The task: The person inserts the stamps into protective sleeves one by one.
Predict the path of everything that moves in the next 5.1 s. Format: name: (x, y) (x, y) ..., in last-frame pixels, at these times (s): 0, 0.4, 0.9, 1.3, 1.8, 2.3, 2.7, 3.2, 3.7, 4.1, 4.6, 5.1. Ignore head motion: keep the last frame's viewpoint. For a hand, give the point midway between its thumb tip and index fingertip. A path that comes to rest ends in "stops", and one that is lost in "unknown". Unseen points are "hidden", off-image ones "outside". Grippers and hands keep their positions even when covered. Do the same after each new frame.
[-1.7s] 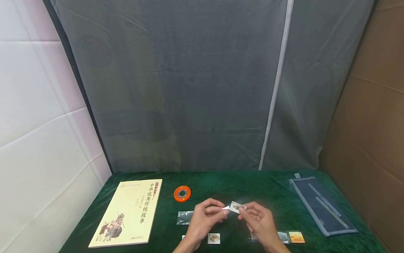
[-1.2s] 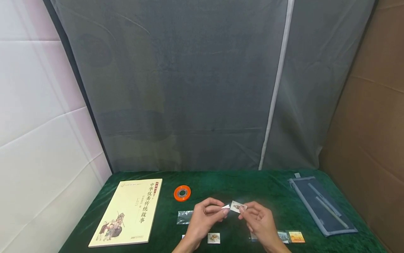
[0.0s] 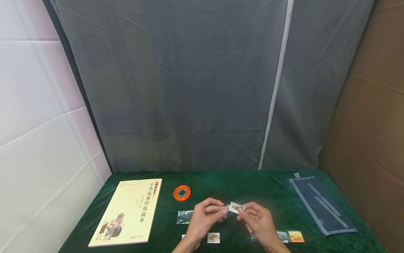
white stamp with dark figure design: (235, 208) (236, 207) (234, 210) (234, 212) (234, 213) (232, 214) (231, 214) (232, 212) (230, 213) (229, 213) (231, 217) (235, 234)
clear plastic stamp sleeve: (224, 208) (224, 207) (221, 207) (221, 209) (223, 210) (225, 212) (228, 213) (230, 212) (229, 213) (229, 213) (231, 217) (235, 234)
left hand: (217, 206) (217, 206) (217, 206) (219, 207) (219, 208) (219, 209) (220, 209) (221, 208) (222, 210) (223, 210) (225, 214) (222, 227)
right hand: (230, 208) (230, 208) (228, 211) (228, 213) (228, 214) (228, 212) (228, 212) (228, 209) (227, 212) (227, 213) (225, 210) (227, 227)

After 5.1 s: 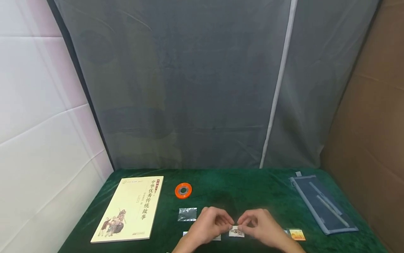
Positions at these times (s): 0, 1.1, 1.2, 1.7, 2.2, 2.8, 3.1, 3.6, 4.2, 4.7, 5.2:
white stamp with brown design: (217, 238) (217, 238) (217, 238) (215, 236) (217, 224) (236, 205) (235, 206) (234, 210) (232, 211) (229, 210) (228, 210)
clear plastic stamp sleeve: hidden (212, 214) (212, 214) (210, 214) (209, 209) (224, 207) (224, 206) (224, 208) stops
left hand: (223, 225) (205, 207) (202, 205) (202, 211) (204, 207) (214, 205) (213, 204) (215, 206) stops
right hand: (228, 225) (219, 225) (213, 227) (208, 233) (212, 222) (227, 203) (227, 203) (224, 206) (224, 207) (224, 208) (223, 211)

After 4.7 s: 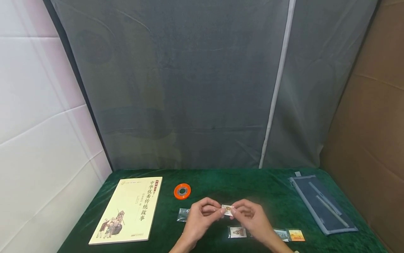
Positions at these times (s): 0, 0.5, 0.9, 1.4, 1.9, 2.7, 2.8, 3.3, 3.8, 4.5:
white stamp with brown design: (228, 211) (226, 211) (226, 212) (227, 212) (224, 220) (215, 233) (216, 234) (216, 233) hidden hidden
clear plastic stamp sleeve: (224, 210) (225, 211) (225, 212) (227, 212) (224, 220) (215, 233) (216, 234) (215, 233) hidden hidden
left hand: (214, 207) (215, 207) (215, 208) (215, 206) (212, 214) (204, 229) (205, 229) (197, 215) (179, 207) (180, 212)
right hand: (223, 209) (222, 211) (222, 212) (222, 213) (217, 216) (209, 226) (209, 227) (206, 225) (185, 235) (186, 231)

